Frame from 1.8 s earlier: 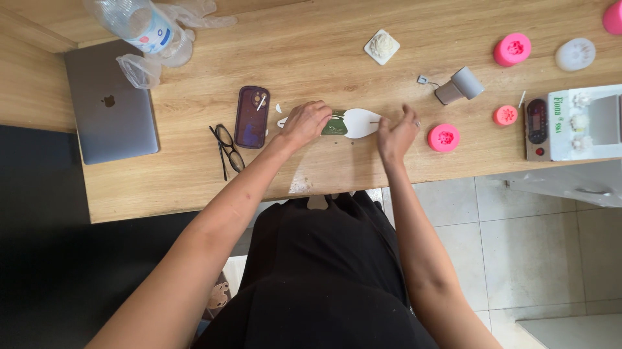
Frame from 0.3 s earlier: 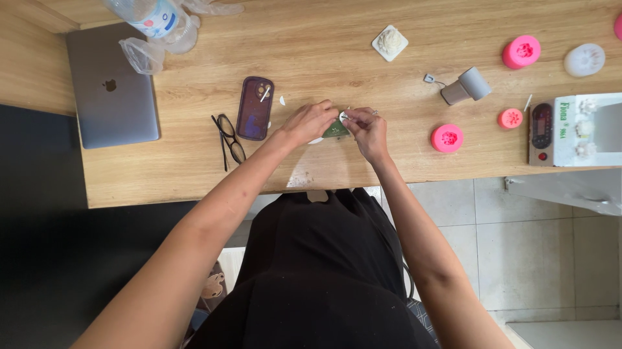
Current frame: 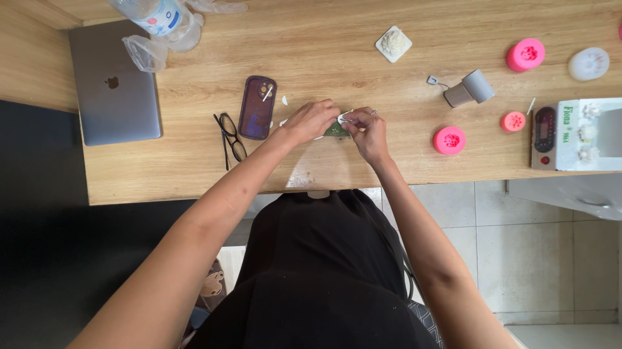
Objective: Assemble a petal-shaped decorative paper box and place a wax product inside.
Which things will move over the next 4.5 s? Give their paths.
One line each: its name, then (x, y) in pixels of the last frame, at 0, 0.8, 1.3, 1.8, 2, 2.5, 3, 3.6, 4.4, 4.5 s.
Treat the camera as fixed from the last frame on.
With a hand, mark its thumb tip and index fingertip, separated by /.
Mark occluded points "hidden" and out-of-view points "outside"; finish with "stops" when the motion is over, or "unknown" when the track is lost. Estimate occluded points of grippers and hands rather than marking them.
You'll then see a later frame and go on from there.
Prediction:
green and white petal-shaped paper box: (335, 127) (345, 125) (345, 130) (350, 130) (349, 131) (344, 133) (346, 131) (349, 132) stops
left hand: (333, 122)/(331, 120) (347, 122)/(344, 121) (300, 137)/(323, 134) (341, 141)/(341, 135) (342, 141)/(343, 134) (341, 140)/(330, 138) (352, 131)/(349, 78) (352, 130)/(356, 118) (351, 131)/(350, 129) (350, 131)/(350, 130)
right hand: (344, 125)/(345, 116) (356, 129)/(359, 121) (367, 123)/(366, 116) (363, 132)/(380, 108) (358, 129)/(380, 109) (365, 136)/(363, 120) (358, 135)/(358, 132) (361, 131)/(363, 130) (360, 135)/(362, 123) (360, 135)/(366, 119)

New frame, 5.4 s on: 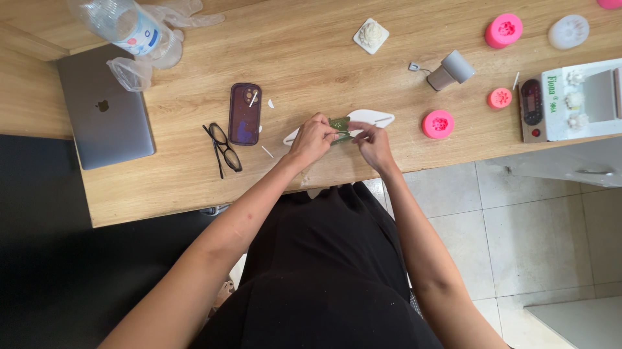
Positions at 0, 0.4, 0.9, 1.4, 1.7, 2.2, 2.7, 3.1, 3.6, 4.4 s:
right hand: (357, 138)/(349, 123) (354, 126)/(345, 120) (344, 139)/(342, 128) (381, 133)/(390, 132) (357, 134)/(365, 130) (340, 149)/(344, 147) (348, 145)/(347, 136) (345, 136)/(346, 132) (383, 128)/(401, 115) (341, 141)/(340, 134)

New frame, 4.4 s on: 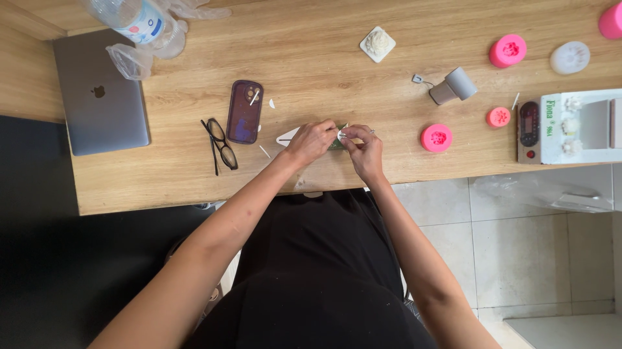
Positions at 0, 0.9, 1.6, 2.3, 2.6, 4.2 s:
green and white petal-shaped paper box: (335, 137) (331, 139) (333, 132) (504, 181) outside outside
left hand: (334, 136)/(333, 135) (326, 134)/(328, 133) (328, 130)/(331, 128) (515, 176)/(516, 171) outside outside
right hand: (342, 139)/(342, 132) (338, 139)/(341, 136) (342, 136)/(347, 123) (551, 200)/(594, 181) outside outside

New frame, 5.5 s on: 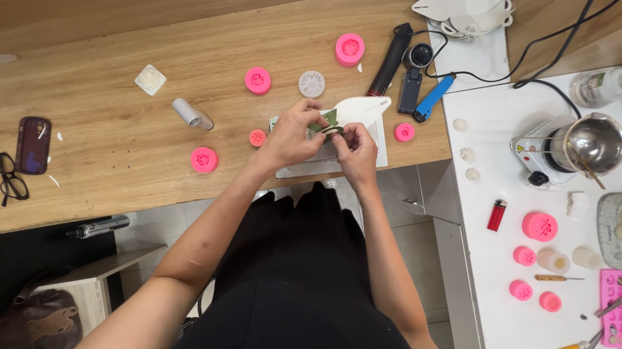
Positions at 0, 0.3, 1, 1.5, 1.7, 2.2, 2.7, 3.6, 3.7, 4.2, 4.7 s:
green and white petal-shaped paper box: (328, 123) (327, 131) (324, 136) (322, 135) (324, 134) (322, 128) (332, 132) stops
left hand: (319, 132)/(320, 124) (310, 129)/(312, 104) (298, 109)/(300, 104) (289, 106)/(282, 121) (291, 106)/(289, 128) (312, 131)/(314, 111) (324, 122)/(328, 119) (325, 129)/(329, 121) (324, 128)/(329, 122) (325, 130)/(330, 118) (322, 124)/(324, 123)
right hand: (335, 134)/(342, 136) (345, 138)/(356, 122) (343, 128)/(354, 123) (359, 131)/(360, 125) (365, 133)/(358, 125) (337, 135)/(343, 112) (336, 132)/(343, 122) (341, 130)/(341, 123) (341, 130)/(341, 124) (340, 130)/(335, 123) (337, 134)/(335, 122)

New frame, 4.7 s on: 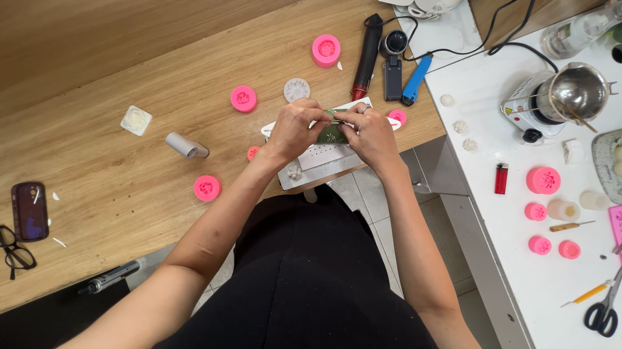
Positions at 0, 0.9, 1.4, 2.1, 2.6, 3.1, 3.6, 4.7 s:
right hand: (341, 127)/(337, 116) (364, 130)/(368, 111) (338, 128)/(341, 115) (338, 124)/(338, 113) (338, 123)/(341, 122) (335, 128)/(342, 128) (339, 129)/(345, 129) (341, 131)/(343, 122)

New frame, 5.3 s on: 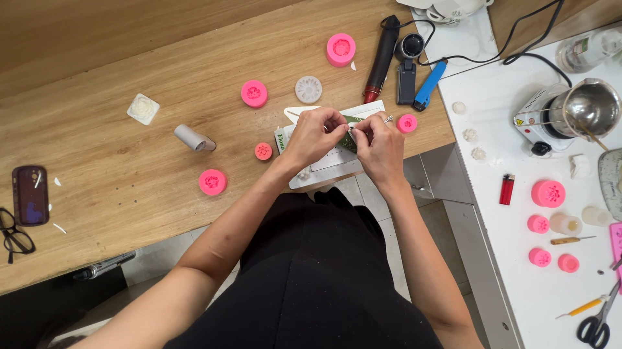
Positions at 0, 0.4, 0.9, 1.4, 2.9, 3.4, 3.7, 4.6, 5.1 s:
left hand: (348, 126)/(345, 124) (347, 120)/(339, 125) (346, 120)/(340, 126) (345, 124)/(339, 128) (308, 106)/(303, 84) (327, 131)/(329, 111) (339, 135)/(345, 124) (337, 137)/(326, 114) (336, 131)/(327, 116)
right hand: (354, 130)/(360, 130) (352, 130)/(357, 132) (352, 131)/(358, 133) (353, 135)/(357, 133) (355, 141)/(364, 126) (348, 139)/(353, 124) (357, 138)/(354, 128) (344, 143)/(348, 126) (350, 135)/(352, 128)

